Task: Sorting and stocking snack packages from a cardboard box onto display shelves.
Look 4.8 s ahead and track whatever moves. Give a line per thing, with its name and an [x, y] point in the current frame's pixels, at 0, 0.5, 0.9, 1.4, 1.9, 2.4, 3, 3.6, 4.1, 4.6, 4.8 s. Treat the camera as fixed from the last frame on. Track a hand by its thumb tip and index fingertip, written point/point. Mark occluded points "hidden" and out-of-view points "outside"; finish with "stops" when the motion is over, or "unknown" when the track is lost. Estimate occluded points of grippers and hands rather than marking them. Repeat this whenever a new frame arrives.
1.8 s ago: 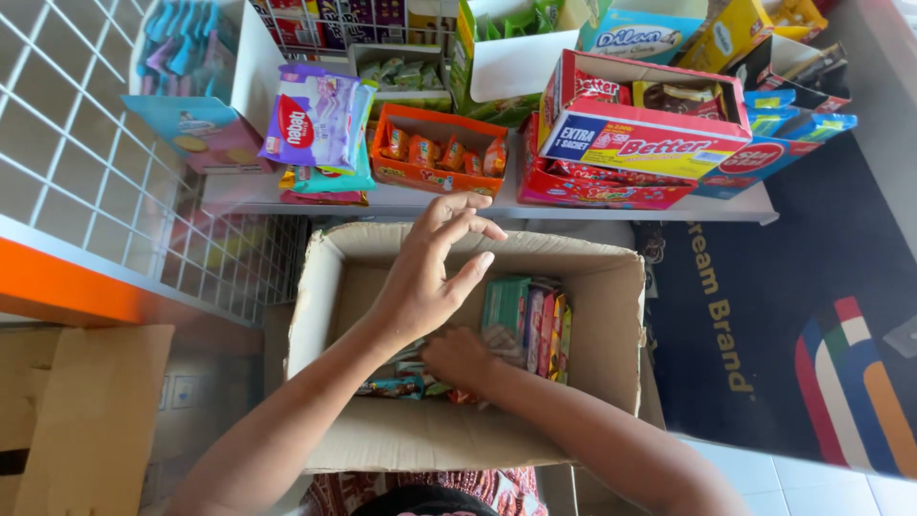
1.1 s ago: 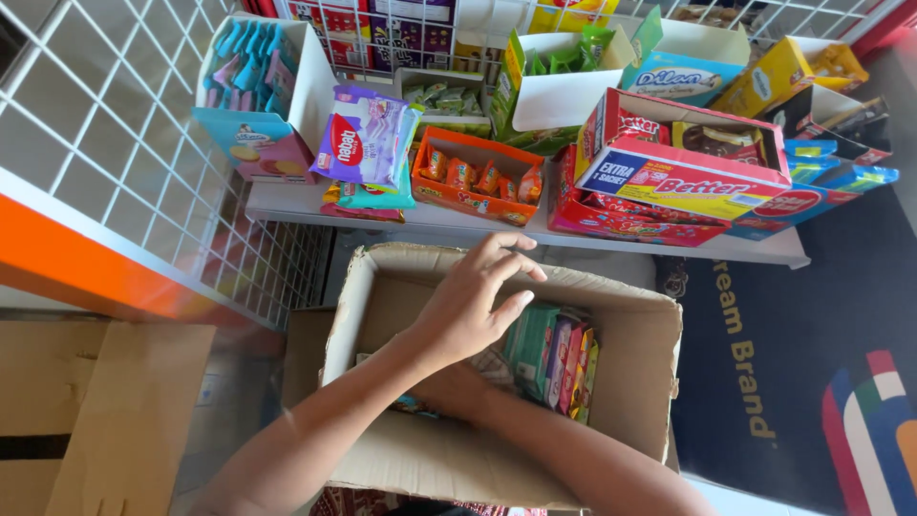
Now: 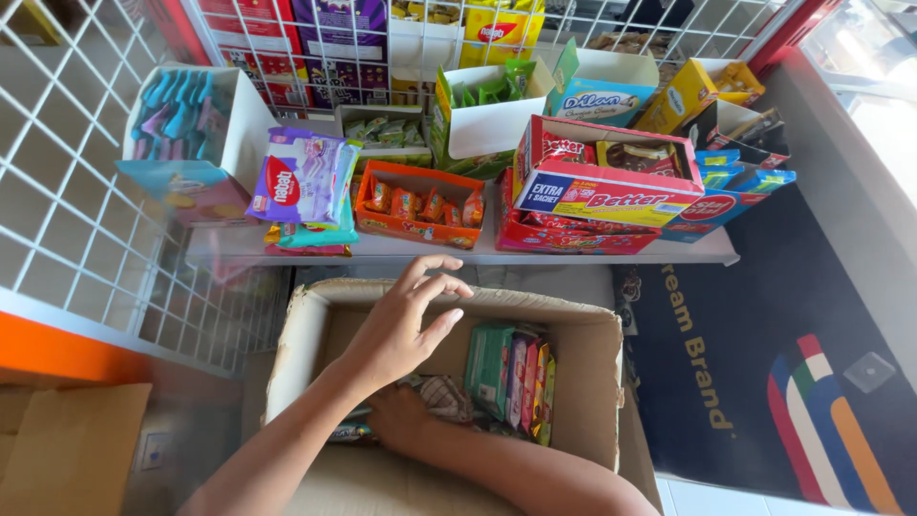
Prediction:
red and white checkered cloth: [443, 397] [520, 373] [529, 366] [485, 300] [458, 340] [465, 374] [468, 356] [512, 324] [519, 332] [524, 342] [509, 326]
long light-blue Dilan snack bar: [352, 430] [441, 350] [457, 361] [455, 276] [468, 247] [433, 249] [480, 296] [473, 307] [464, 333] [494, 304] [487, 294]
left hand: [456, 317]/[460, 299] [439, 312]/[440, 285] [426, 385]/[428, 351] [449, 338]/[452, 285] [441, 290]/[459, 261] [415, 277]/[419, 239] [453, 299]/[472, 285] [454, 296]/[472, 280] [454, 309]/[471, 296] [490, 338]/[488, 277] [474, 310]/[483, 288]
right hand: [384, 431]/[386, 423] [462, 345]/[456, 337] [485, 349]/[475, 339] [485, 296]/[491, 269] [453, 331]/[447, 310] [442, 361]/[433, 344] [468, 334]/[478, 328] [504, 296]/[508, 279] [511, 301]/[513, 281] [517, 299]/[534, 266] [511, 304]/[522, 273]

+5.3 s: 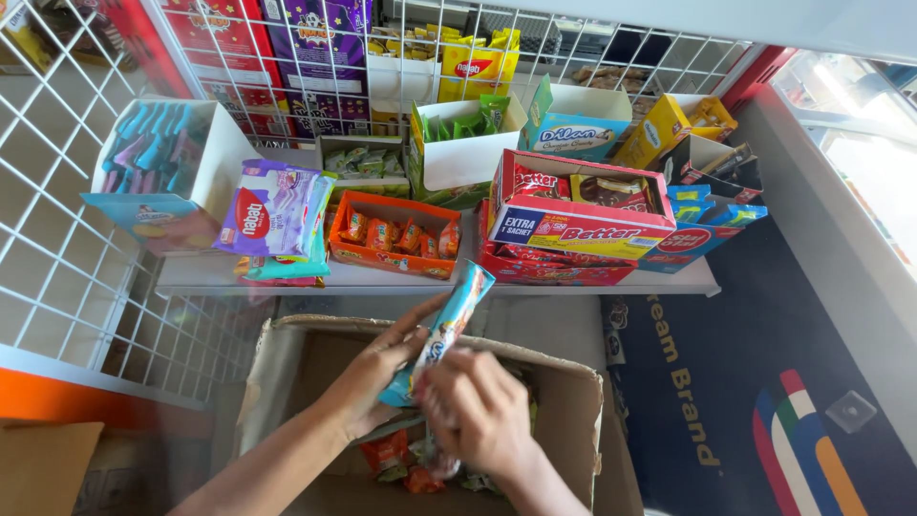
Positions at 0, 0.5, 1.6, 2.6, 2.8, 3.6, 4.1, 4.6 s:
red and white checkered cloth: [438, 419] [532, 401] [580, 146] [572, 417] [549, 409] [477, 395] [453, 411] [452, 415]
long light-blue Dilan snack bar: [440, 333] [446, 373] [555, 124] hidden hidden hidden hidden hidden
left hand: [429, 330]/[456, 303] [440, 359]/[473, 336] [448, 358]/[461, 325] [426, 358]/[446, 334] [418, 362]/[441, 340] [408, 390]/[437, 363] [399, 405]/[427, 372] [396, 398]/[423, 368]
right hand: [441, 383]/[444, 359] [513, 357]/[505, 321] [586, 77]/[609, 56] [494, 391]/[493, 387] [469, 398]/[471, 397] [417, 395]/[427, 366] [396, 404]/[401, 379] [397, 404]/[399, 369]

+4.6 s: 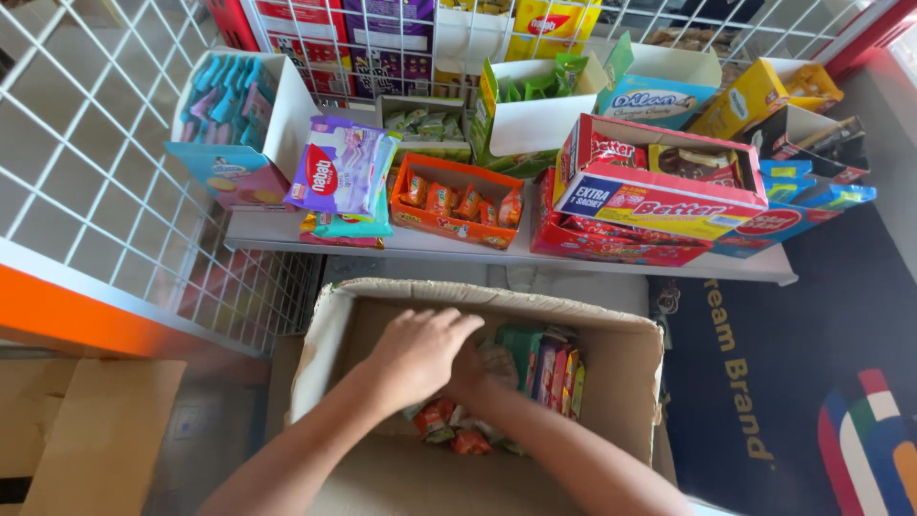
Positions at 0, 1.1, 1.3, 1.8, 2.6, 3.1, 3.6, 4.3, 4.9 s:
red and white checkered cloth: [497, 367] [524, 327] [534, 328] [524, 373] [594, 362] [599, 355] [602, 353] [453, 439] [502, 394]
small green Yupi candy packet: hidden [493, 295] [481, 272] [483, 312] [423, 107] hidden hidden hidden hidden
small green Yupi candy packet: hidden hidden hidden hidden [378, 367] [378, 367] [378, 367] [392, 379] [404, 389]
left hand: [447, 344]/[474, 317] [478, 313]/[487, 279] [476, 300]/[478, 250] [474, 315]/[484, 279] [412, 102]/[408, 93] [396, 81]/[398, 82] [504, 222]/[510, 207] [479, 278]/[501, 279] [426, 260]/[451, 238]
right hand: [444, 353]/[446, 320] [521, 288]/[537, 261] [542, 282]/[547, 252] [487, 330]/[501, 296] [521, 308]/[521, 269] [525, 310]/[528, 266] [535, 296]/[531, 254] [413, 400]/[394, 384] [439, 378]/[420, 355]

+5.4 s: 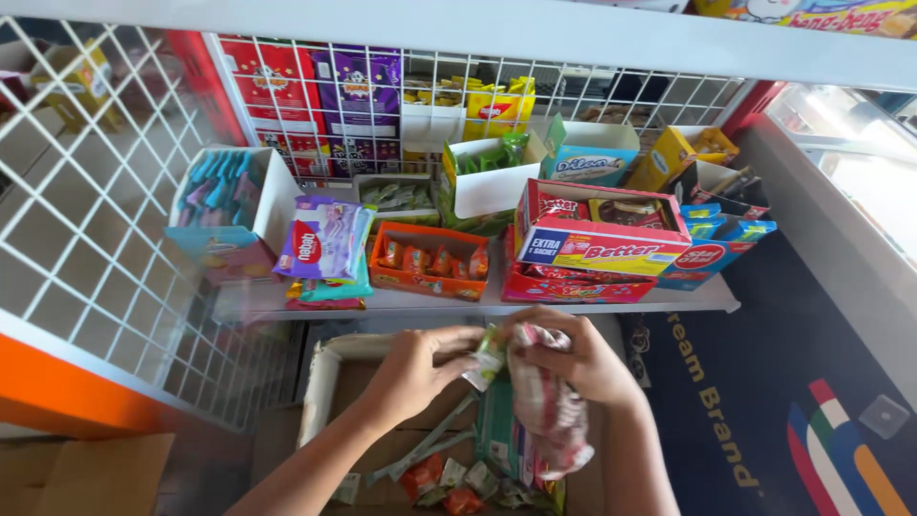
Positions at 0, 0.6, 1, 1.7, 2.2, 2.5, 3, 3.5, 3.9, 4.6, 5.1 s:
red and white checkered cloth: [547, 398] [478, 384] [511, 393] [486, 386] [511, 411] [502, 418] [518, 430] [510, 409] [537, 466] [519, 481] [526, 458]
small green Yupi candy packet: [487, 358] [469, 335] [488, 315] [487, 324] [431, 255] [424, 187] hidden hidden hidden hidden hidden
left hand: [478, 366]/[486, 335] [475, 351]/[482, 312] [472, 333]/[467, 298] [487, 342]/[488, 320] [429, 267]/[434, 252] [421, 187]/[421, 179] [423, 209]/[424, 202] [470, 289]/[486, 270] [492, 326]/[513, 312] [505, 361]/[518, 350] [493, 363]/[498, 335]
right hand: [522, 365]/[503, 339] [496, 332]/[494, 306] [511, 323]/[513, 300] [498, 338]/[504, 323] [497, 342]/[502, 298] [487, 349]/[494, 335] [496, 355]/[500, 329] [496, 339]/[507, 313] [465, 463]/[464, 459] [458, 459]/[456, 455] [480, 422]/[467, 396]

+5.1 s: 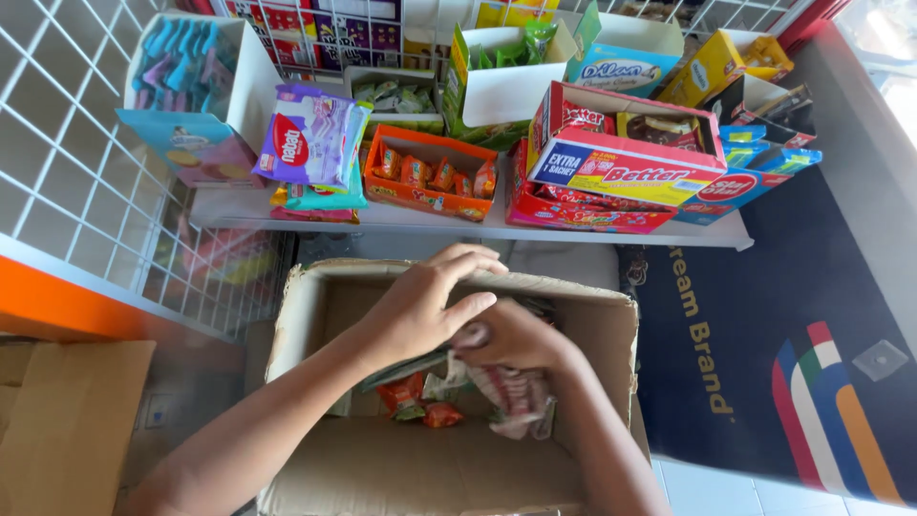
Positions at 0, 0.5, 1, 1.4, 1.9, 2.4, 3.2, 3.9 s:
red and white checkered cloth: [513, 394] [491, 318] [494, 349] [509, 315] [524, 324] [469, 370] [518, 399] [511, 396]
small green Yupi candy packet: [467, 338] [500, 261] [510, 274] [518, 262] [486, 200] [389, 72] [354, 89] [354, 89]
left hand: [489, 300]/[497, 271] [487, 289]/[504, 248] [488, 278]/[514, 233] [493, 289]/[514, 253] [470, 196]/[482, 181] [372, 71]/[365, 66] [522, 225]/[530, 216] [510, 302]/[517, 297]
right hand: [468, 356]/[456, 329] [501, 282]/[514, 257] [526, 275]/[529, 249] [530, 261]/[555, 246] [542, 275]/[565, 249] [364, 378]/[365, 363] [438, 373]/[434, 364] [444, 386]/[437, 375]

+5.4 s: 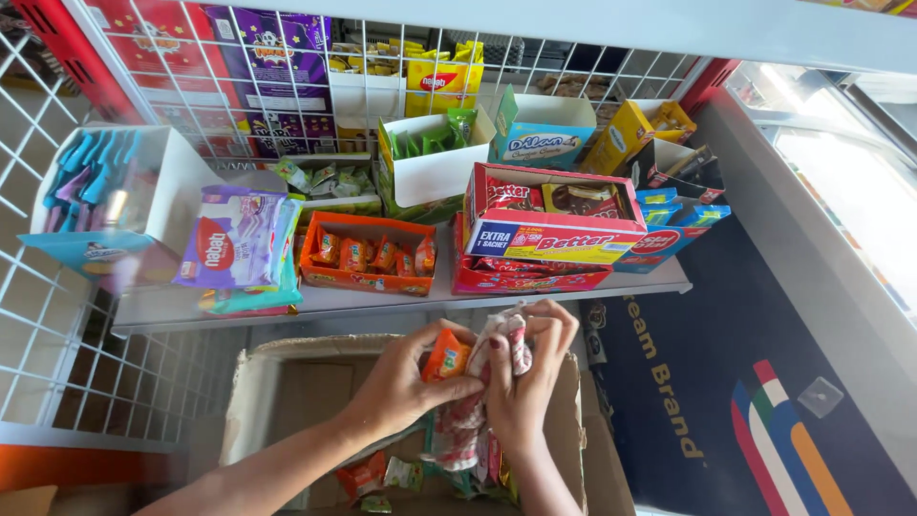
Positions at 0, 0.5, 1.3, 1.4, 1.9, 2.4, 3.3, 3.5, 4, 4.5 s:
red and white checkered cloth: [480, 387] [494, 324] [472, 349] [481, 372] [504, 366] [486, 376] [413, 424] [479, 424] [484, 427] [484, 430]
small orange snack packet: [447, 357] [453, 319] [442, 328] [462, 339] [477, 330] [454, 362] [407, 248] [406, 230] [404, 256] [404, 256]
left hand: [479, 382]/[479, 347] [440, 315]/[463, 295] [431, 325]/[454, 312] [438, 332]/[462, 323] [438, 330]/[434, 315] [456, 359]/[471, 329] [418, 237]/[412, 222] [413, 233]/[389, 215] [413, 228]/[370, 242] [416, 238]/[388, 216]
right hand: [498, 333]/[525, 330] [489, 351]/[499, 306] [460, 381]/[459, 328] [500, 364]/[500, 312] [496, 357]/[505, 348] [482, 361]/[481, 341] [409, 391]/[405, 361] [410, 393]/[404, 365] [416, 397]/[408, 365] [416, 396]/[410, 372]

